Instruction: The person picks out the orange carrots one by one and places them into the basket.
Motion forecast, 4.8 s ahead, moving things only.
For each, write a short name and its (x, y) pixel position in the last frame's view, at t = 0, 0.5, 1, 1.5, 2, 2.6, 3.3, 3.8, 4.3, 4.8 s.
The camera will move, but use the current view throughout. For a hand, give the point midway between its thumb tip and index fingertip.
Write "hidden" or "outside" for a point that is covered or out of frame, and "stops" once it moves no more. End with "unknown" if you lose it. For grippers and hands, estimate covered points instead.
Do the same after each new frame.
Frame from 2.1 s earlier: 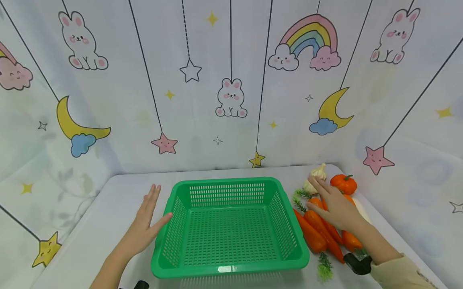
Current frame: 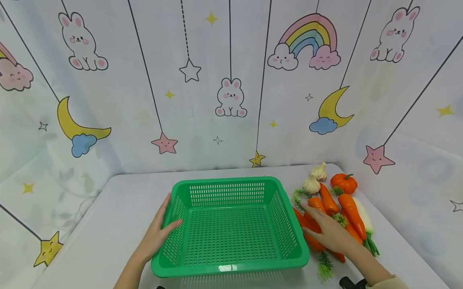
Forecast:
orange carrot with green top: (309, 234) (309, 234) (308, 231) (308, 229) (307, 217) (305, 201) (282, 191) (260, 191) (236, 197) (224, 207)
right hand: (303, 217) (299, 224) (298, 230) (299, 229) (306, 217) (304, 202) (281, 191) (258, 192) (233, 197) (220, 207)

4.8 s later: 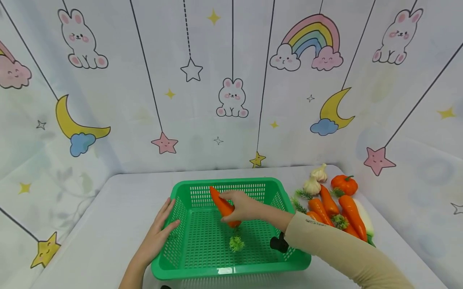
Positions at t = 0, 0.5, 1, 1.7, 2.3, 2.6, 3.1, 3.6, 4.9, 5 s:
orange carrot with green top: (225, 208) (211, 215) (201, 225) (197, 229) stops
right hand: (221, 209) (207, 217) (196, 227) (191, 231) (192, 227) (194, 220) (203, 209) (222, 200) (289, 194) (293, 194)

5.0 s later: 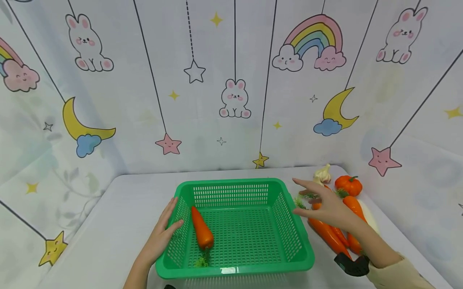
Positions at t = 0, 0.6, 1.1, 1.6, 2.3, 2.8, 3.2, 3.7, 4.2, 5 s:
orange carrot with green top: (329, 235) (329, 235) (329, 235) (329, 235) (326, 239) (325, 240) (325, 235) (324, 227) (322, 214) (296, 202)
right hand: (296, 195) (312, 202) (317, 207) (317, 214) (313, 226) (314, 228) (315, 222) (317, 212) (316, 198) (289, 187)

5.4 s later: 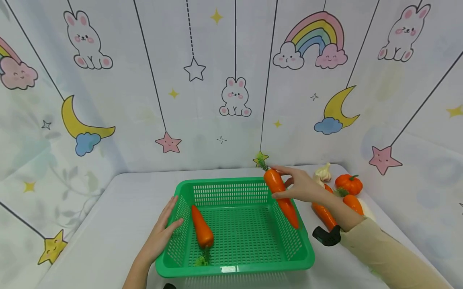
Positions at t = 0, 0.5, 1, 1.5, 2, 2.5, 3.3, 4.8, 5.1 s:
orange carrot with green top: (281, 196) (262, 195) (244, 200) (231, 205) (223, 214) (217, 224) (215, 229) stops
right hand: (274, 182) (253, 183) (235, 188) (222, 195) (213, 204) (206, 216) (207, 218) (208, 201) (217, 199)

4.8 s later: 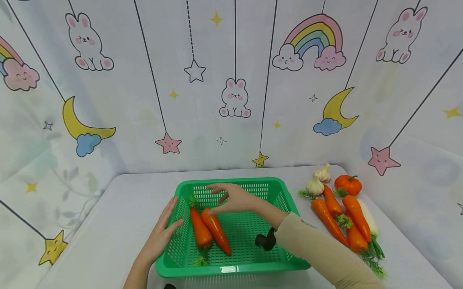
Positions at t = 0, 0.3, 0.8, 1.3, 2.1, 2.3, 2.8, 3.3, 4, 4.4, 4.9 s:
right hand: (208, 201) (217, 199) (241, 196) (266, 196) (302, 192) (308, 192) (320, 192) (323, 195) (319, 205) (312, 209) (312, 210)

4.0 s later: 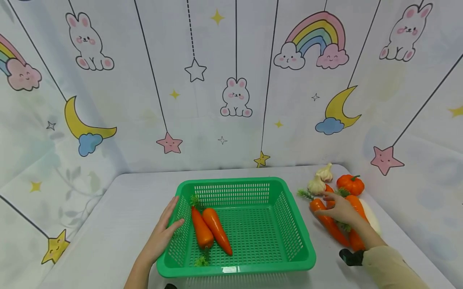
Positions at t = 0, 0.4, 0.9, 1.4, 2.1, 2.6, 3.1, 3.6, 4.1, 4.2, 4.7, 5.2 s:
orange carrot with green top: (328, 222) (325, 223) (323, 223) (322, 220) (315, 210) (302, 206) (287, 203) (269, 197) (256, 196) (253, 195) (243, 202) (239, 212)
right hand: (321, 205) (314, 209) (314, 210) (316, 206) (309, 193) (299, 186) (284, 185) (265, 181) (251, 180) (249, 181) (237, 189) (233, 201)

